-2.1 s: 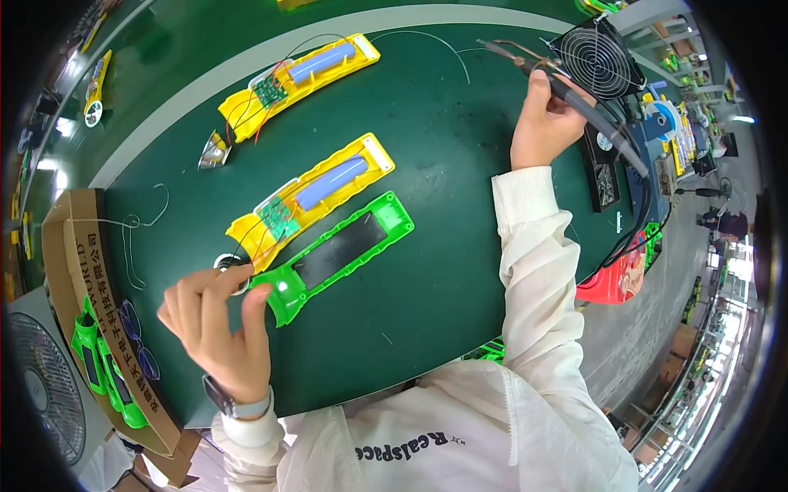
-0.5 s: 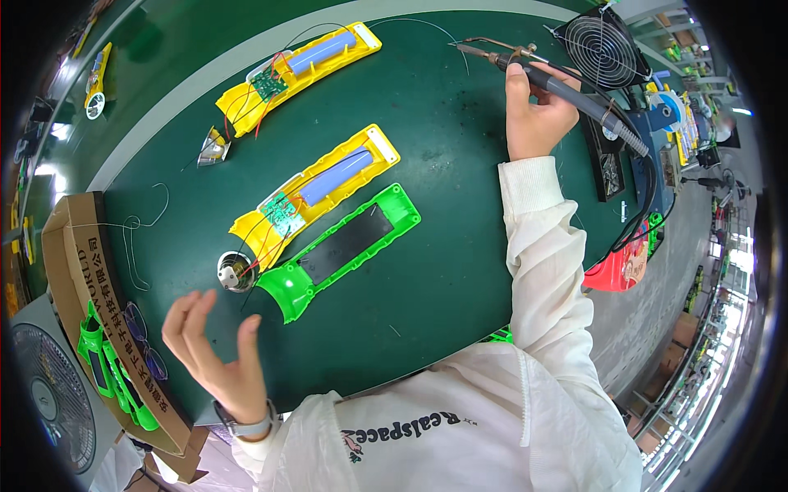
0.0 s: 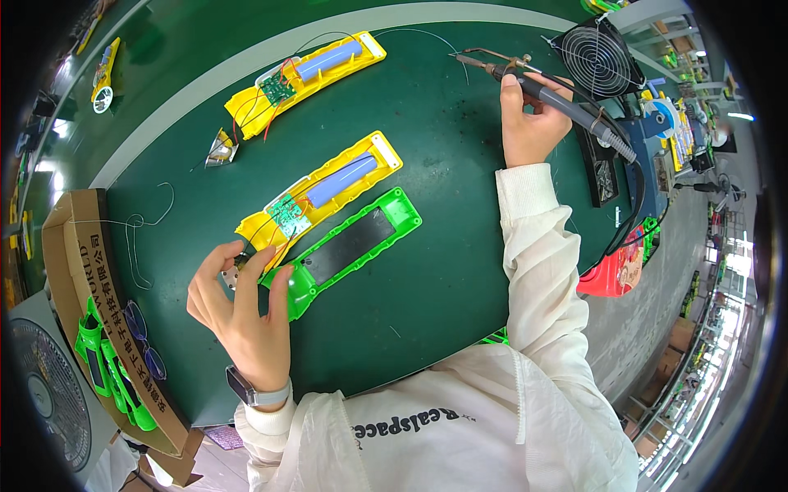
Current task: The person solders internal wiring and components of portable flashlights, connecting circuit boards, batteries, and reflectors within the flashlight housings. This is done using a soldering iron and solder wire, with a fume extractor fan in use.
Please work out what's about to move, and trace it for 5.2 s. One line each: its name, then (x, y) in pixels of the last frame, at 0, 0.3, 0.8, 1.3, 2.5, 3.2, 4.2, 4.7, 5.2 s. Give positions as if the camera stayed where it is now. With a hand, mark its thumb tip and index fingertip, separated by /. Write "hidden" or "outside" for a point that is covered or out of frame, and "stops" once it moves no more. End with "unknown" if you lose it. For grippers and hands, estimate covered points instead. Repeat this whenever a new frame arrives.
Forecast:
soldering iron with solder feed tube: (542, 93) (540, 92) (540, 93) (543, 94) (516, 190) (476, 213) (457, 214) stops
green flashlight cover with black solar panel: (345, 250) (345, 249) (327, 241) (323, 242) (333, 231) stops
left hand: (287, 275)/(268, 256) (284, 279)/(269, 259) (259, 265)/(248, 251) (245, 269)/(236, 255) (338, 238)/(337, 232) (334, 225)/(330, 226) (337, 224)/(332, 222) unknown
right hand: (502, 73)/(525, 76) (499, 74)/(523, 76) (498, 75)/(522, 78) (500, 76)/(524, 75) (520, 197)/(537, 179) (461, 214)/(486, 188) (447, 217)/(482, 183) (445, 229)/(478, 188) (434, 244)/(469, 199)

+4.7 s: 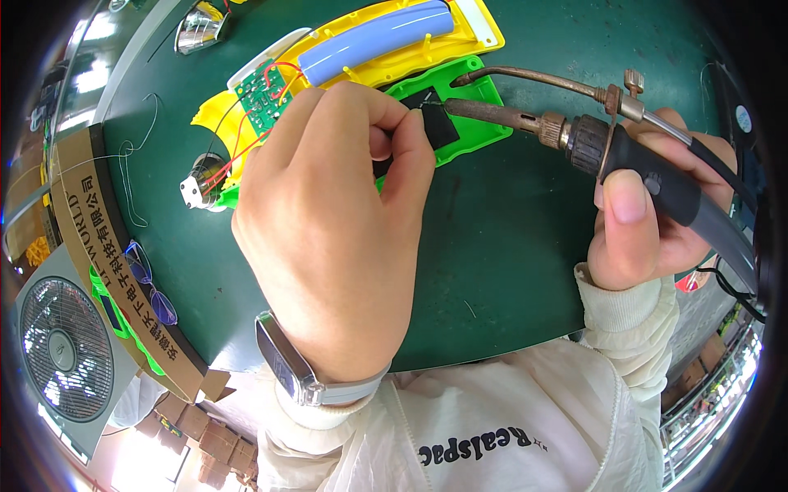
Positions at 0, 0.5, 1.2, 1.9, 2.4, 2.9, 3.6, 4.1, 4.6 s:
soldering iron with solder feed tube: (619, 154) (619, 160) (618, 186) (616, 155) (616, 157) (617, 162) (614, 164) stops
right hand: (610, 178)/(653, 117) (581, 199)/(640, 131) (578, 220)/(647, 142) (614, 184)/(650, 124) (599, 186)/(641, 127) (594, 191)/(640, 123) (579, 201)/(636, 132) (586, 207)/(637, 135) (566, 223)/(630, 144)

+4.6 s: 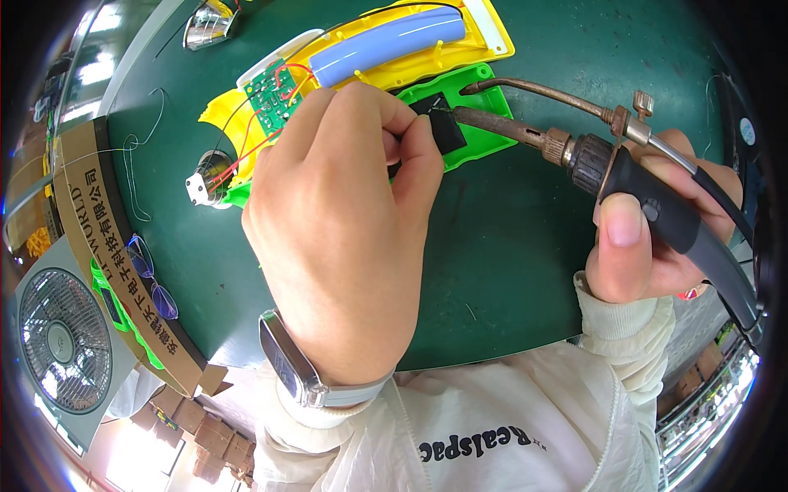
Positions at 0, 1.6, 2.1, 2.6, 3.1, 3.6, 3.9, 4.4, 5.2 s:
soldering iron with solder feed tube: (617, 176) (618, 181) (618, 179) (617, 179) hidden hidden hidden hidden (717, 161)
left hand: (397, 137)/(387, 133) (397, 136)/(387, 132) (399, 136)/(389, 132) (398, 134)/(388, 130) (401, 151)/(394, 151) (393, 165)/(384, 159) unknown
right hand: (571, 231)/(637, 156) (598, 219)/(623, 182) (582, 228)/(614, 193) (565, 252)/(630, 181) unknown

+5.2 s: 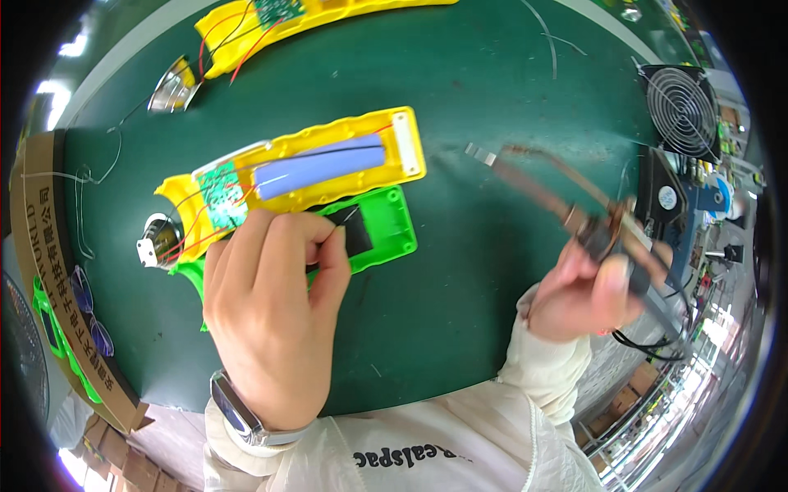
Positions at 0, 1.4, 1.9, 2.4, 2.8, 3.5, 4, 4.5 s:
soldering iron with solder feed tube: (609, 246) (498, 297) (499, 296) (498, 297) (516, 299) (532, 299) (537, 296) (548, 293)
right hand: (605, 256)/(631, 235) (459, 331)/(506, 298) (456, 336)/(501, 301) (450, 338)/(506, 297) (493, 331)/(532, 303) (515, 325)/(545, 316) (512, 327)/(551, 306) (525, 323)/(577, 284)

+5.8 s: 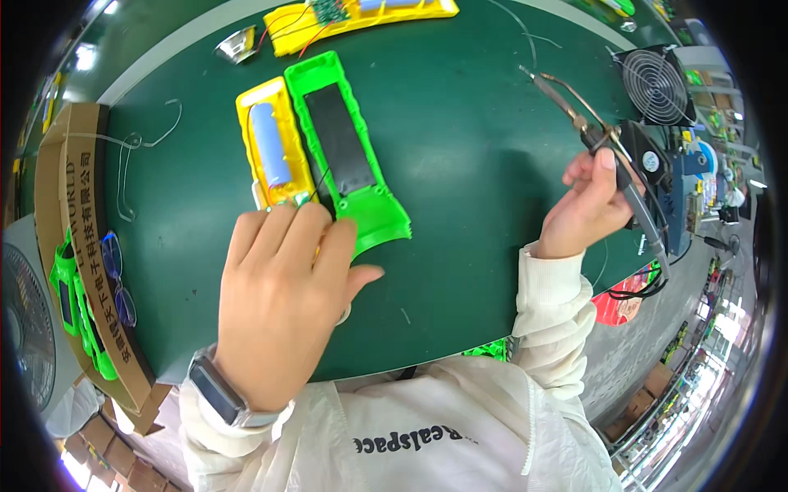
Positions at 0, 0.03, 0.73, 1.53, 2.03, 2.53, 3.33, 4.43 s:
soldering iron with solder feed tube: (609, 154) (612, 147) (609, 94) (607, 96) (611, 96) (576, 189) (517, 206) (513, 199)
yellow flashlight housing with battery, board and wired reflector: (278, 178) (278, 178) (331, 201) stops
green flashlight cover with black solar panel: (343, 150) (344, 149) (363, 135) (396, 174) stops
left hand: (361, 258)/(339, 238) (354, 262)/(336, 245) (405, 268)/(404, 244) (313, 277)/(335, 251) (321, 202)/(335, 188) (369, 150)/(360, 142) (374, 141)/(361, 145) (374, 140)/(361, 140)
right hand: (606, 149)/(609, 152) (607, 138)/(612, 144) (586, 70)/(602, 83) (585, 73)/(600, 84) (590, 72)/(606, 85) (582, 192)/(586, 175) (502, 218)/(546, 193) (495, 209)/(536, 189)

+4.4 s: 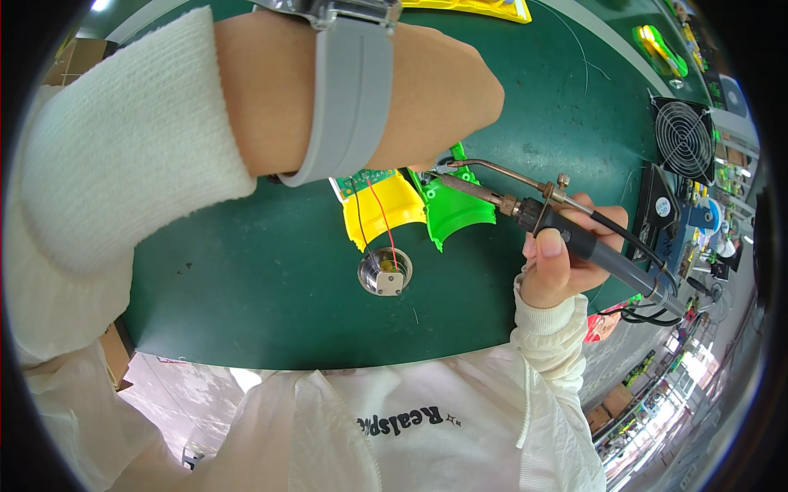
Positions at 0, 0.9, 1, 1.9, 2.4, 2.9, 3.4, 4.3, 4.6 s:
soldering iron with solder feed tube: (549, 224) (549, 223) (550, 223) (567, 227) (616, 216) (624, 204) (631, 182) (626, 177) (646, 195)
yellow flashlight housing with battery, board and wired reflector: (366, 182) (366, 182) (366, 182) (366, 182) (366, 182) (366, 182) (366, 182) (338, 139) (398, 142)
green flashlight cover with black solar panel: (443, 172) (443, 172) (443, 172) (443, 172) (443, 172) (438, 146) (415, 136) (350, 136) (407, 147)
left hand: (425, 132)/(412, 128) (420, 133)/(409, 130) (422, 134)/(411, 131) (413, 130)/(398, 128) (407, 131)/(396, 129) (413, 166)/(420, 157) (433, 134)/(435, 124) (307, 114)/(349, 119) (340, 108)/(403, 105)
right hand: (534, 232)/(570, 218) (534, 234)/(570, 218) (534, 234)/(570, 218) (555, 237)/(585, 221) (627, 219)/(626, 206) (634, 201)/(628, 199) (635, 179)/(631, 184) (626, 164)/(624, 167) (649, 185)/(645, 189)

